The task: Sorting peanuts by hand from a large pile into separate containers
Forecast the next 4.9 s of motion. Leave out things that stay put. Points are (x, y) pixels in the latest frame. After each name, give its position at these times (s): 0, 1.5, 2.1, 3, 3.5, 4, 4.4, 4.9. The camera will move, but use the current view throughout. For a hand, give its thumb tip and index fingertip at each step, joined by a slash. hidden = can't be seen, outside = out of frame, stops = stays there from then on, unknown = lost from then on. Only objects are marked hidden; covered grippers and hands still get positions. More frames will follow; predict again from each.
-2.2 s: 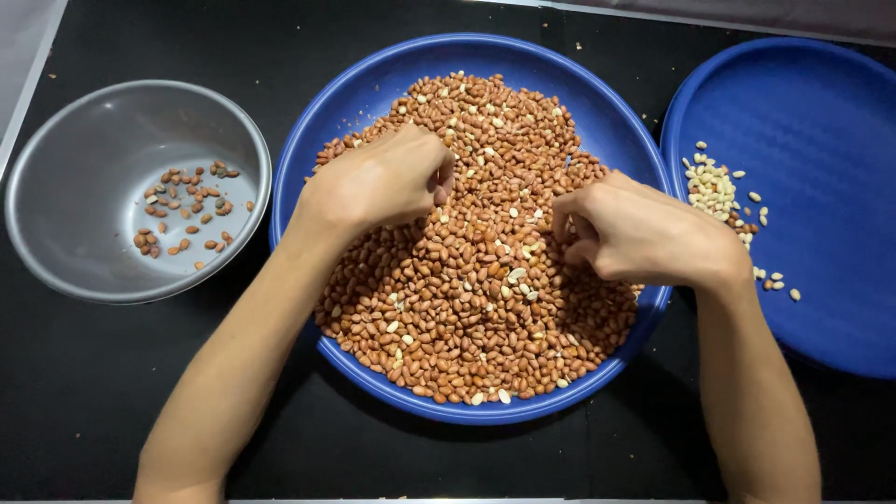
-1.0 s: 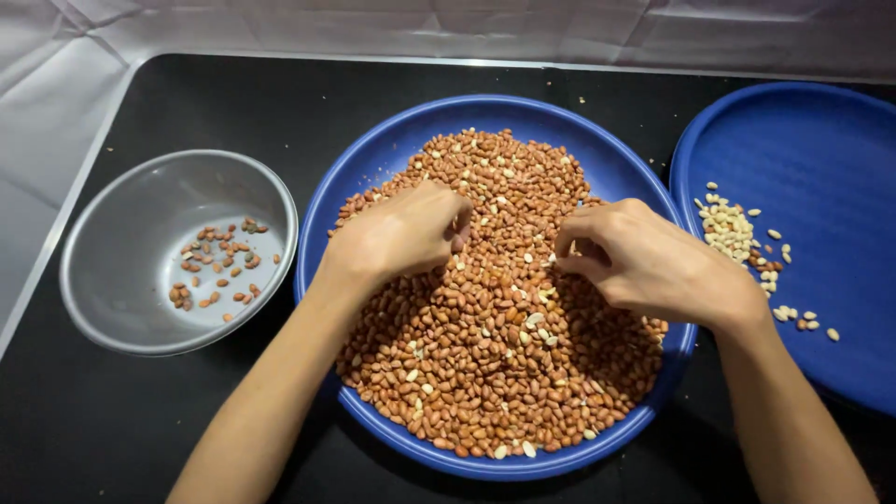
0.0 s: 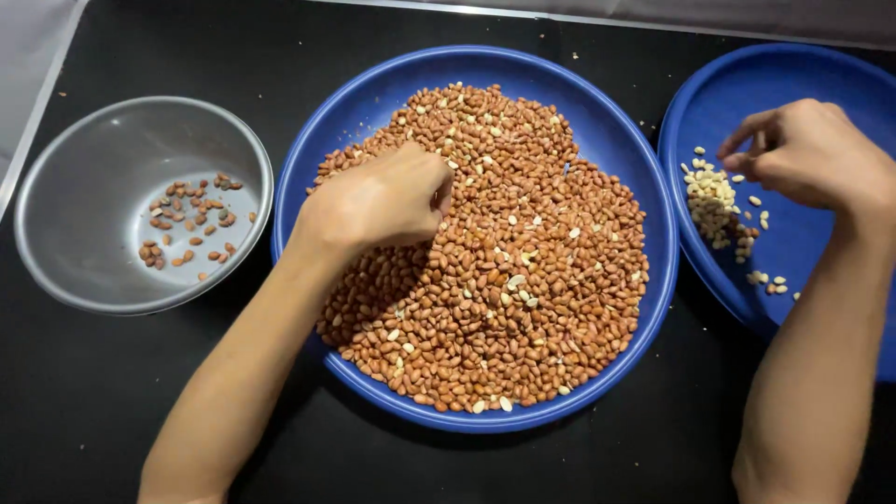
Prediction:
left hand: (418, 203)/(424, 224) (474, 209)/(476, 194) (455, 192)/(472, 191) (473, 203)/(469, 198) (490, 194)/(495, 180) (493, 201)/(494, 195) (491, 182)/(464, 201) (468, 177)/(466, 192)
right hand: (727, 166)/(721, 167) (593, 210)/(565, 200) (760, 169)/(717, 169) (559, 185)/(554, 185) (537, 209)/(534, 192) (551, 211)/(554, 189) (730, 148)/(708, 149) (724, 150)/(708, 145)

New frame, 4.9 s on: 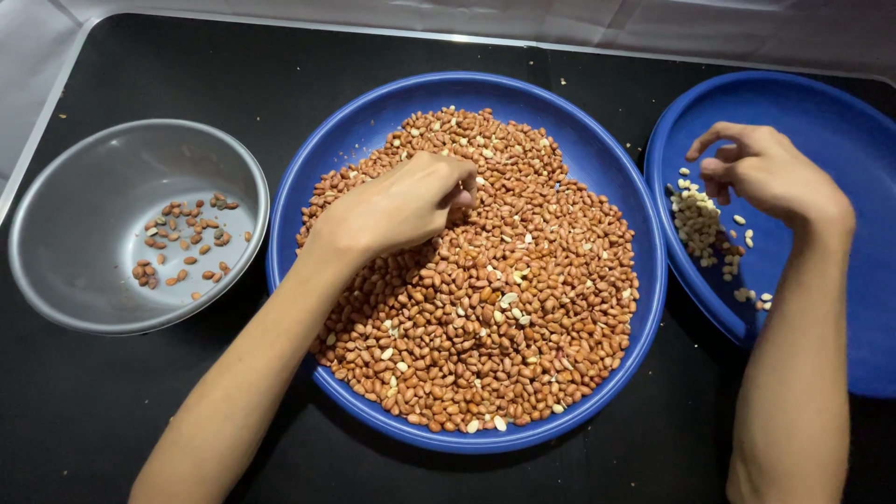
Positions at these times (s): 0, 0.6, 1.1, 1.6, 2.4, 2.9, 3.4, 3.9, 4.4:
left hand: (461, 197)/(458, 211) (450, 222)/(448, 226) (458, 227)/(448, 225) (460, 225)/(461, 226) (473, 255)/(469, 251) (474, 246)/(469, 256) (472, 273)/(498, 257) (477, 268)/(508, 248) (411, 214)/(423, 200)
right hand: (707, 171)/(692, 166) (543, 230)/(528, 208) (530, 244)/(508, 242) (538, 246)/(505, 250) (538, 246)/(512, 255) (539, 243)/(530, 265) (548, 259)/(547, 261) (535, 282)/(518, 290) (538, 287)/(519, 293)

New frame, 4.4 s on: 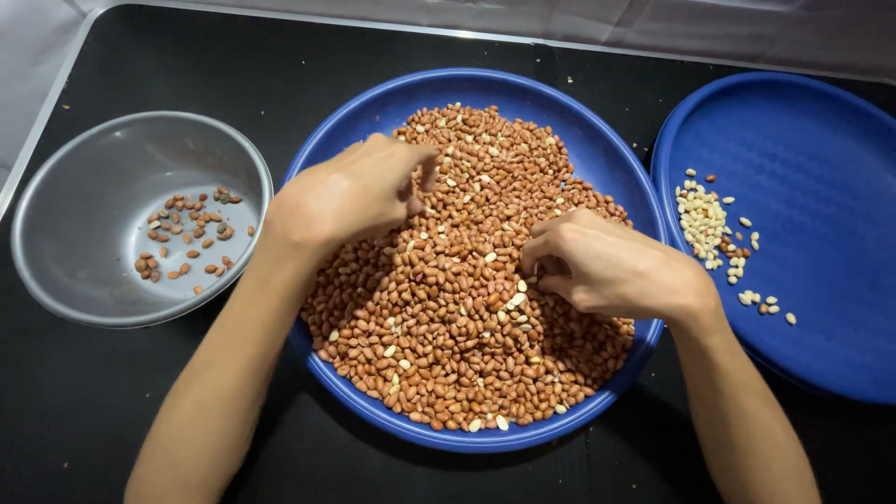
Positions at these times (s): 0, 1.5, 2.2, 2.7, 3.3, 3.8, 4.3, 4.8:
pale peeled peanut: hidden hidden (552, 250) (548, 250) (550, 248) (551, 249) (551, 247) (699, 180)
left hand: (415, 211)/(426, 197) (413, 213)/(404, 225) (393, 230)/(405, 228) (394, 237)/(398, 247) (378, 223)/(384, 230) (371, 228)/(372, 232) (411, 218)/(421, 235) (428, 212)/(441, 227)
right hand: (541, 286)/(522, 291) (554, 259)/(558, 258) (549, 262)/(553, 263) (550, 261)/(552, 261) (552, 259)/(553, 260) (552, 258)/(555, 259) (548, 252)/(551, 259) (692, 188)/(703, 195)

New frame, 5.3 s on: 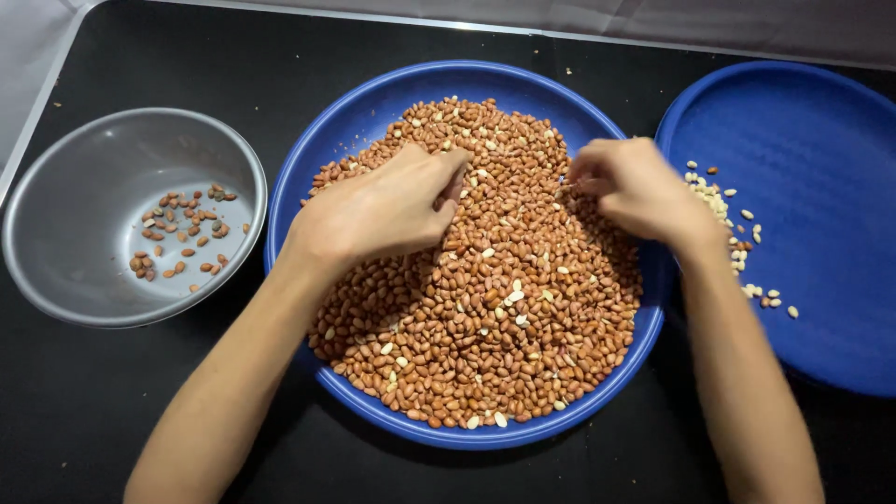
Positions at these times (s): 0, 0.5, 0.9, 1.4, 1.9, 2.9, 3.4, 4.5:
pale peeled peanut: hidden hidden hidden (505, 244) (515, 240) (520, 238) (524, 231) (519, 207)
left hand: (445, 197)/(454, 194) (437, 205)/(458, 204) (434, 215)/(444, 216) (465, 229)/(473, 228) (464, 252)/(468, 253) (492, 225)/(494, 226) (496, 222)/(497, 225) (502, 205)/(499, 202)
right hand: (582, 194)/(578, 193) (562, 203)/(552, 202) (537, 235)/(515, 232) (515, 244)/(508, 246) (519, 241)/(515, 238) (520, 240)/(517, 240) (524, 240)/(522, 234) (517, 213)/(520, 210)

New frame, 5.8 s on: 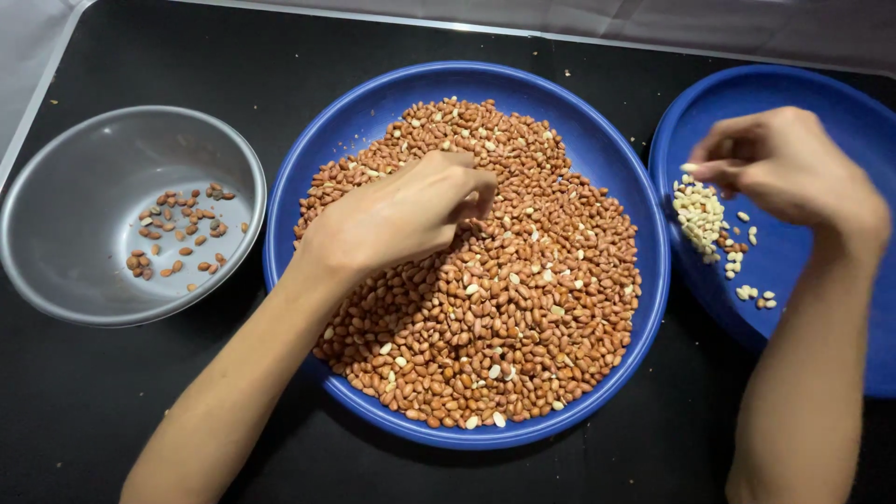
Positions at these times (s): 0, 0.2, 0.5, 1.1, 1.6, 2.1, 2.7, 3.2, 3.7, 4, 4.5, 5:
pale peeled peanut: (689, 167) (727, 194) stops
left hand: (436, 211)/(467, 225) (447, 215)/(456, 229) (440, 214)/(451, 228) (458, 217)/(458, 226) (440, 197)/(456, 198) (460, 195)/(463, 182) (461, 197)/(472, 177) (465, 190)/(464, 188) (429, 187)/(436, 194) (434, 192)/(438, 201) (423, 197)/(442, 209) (446, 213)/(442, 214)
right hand: (687, 178)/(694, 181) (736, 179)/(730, 172) (637, 190)/(614, 178) (572, 199)/(570, 203) (557, 205)/(556, 212) (551, 215)/(534, 207) (544, 224)/(533, 218) (541, 223)/(539, 221) (675, 175)/(694, 166) (740, 174)/(744, 153) (622, 205)/(599, 201) (560, 245)/(564, 239)

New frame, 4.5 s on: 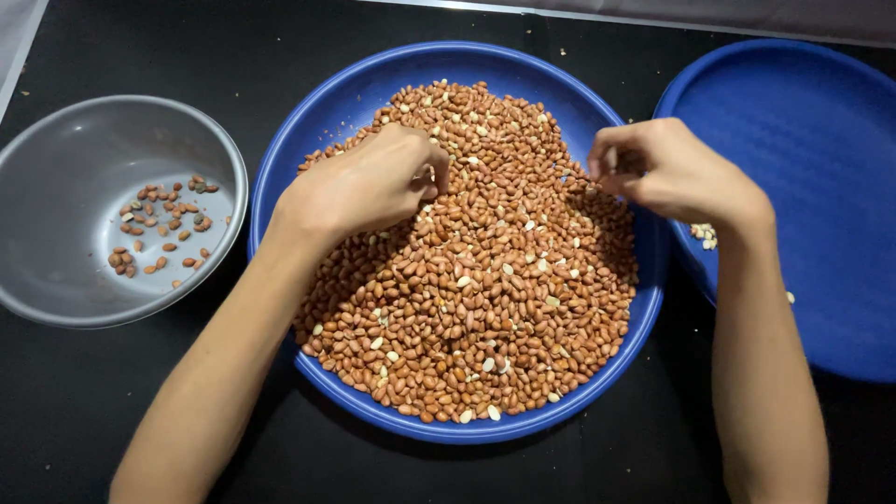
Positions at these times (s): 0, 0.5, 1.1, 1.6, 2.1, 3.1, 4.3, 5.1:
pale peeled peanut: hidden hidden hidden hidden hidden (522, 194) (592, 156) (802, 148)
left hand: (411, 185)/(432, 198) (435, 202)/(431, 203) (435, 251)/(451, 273) (434, 283)/(424, 296) (427, 262)/(420, 275) (511, 183)/(502, 193) (483, 178)/(479, 172) (446, 134)/(440, 138)
right hand: (618, 190)/(595, 186) (554, 233)/(558, 227) (584, 215)/(559, 227) (591, 208)/(585, 209) (746, 144)/(740, 137) (511, 199)/(520, 197) (585, 163)/(602, 168) (802, 159)/(817, 164)

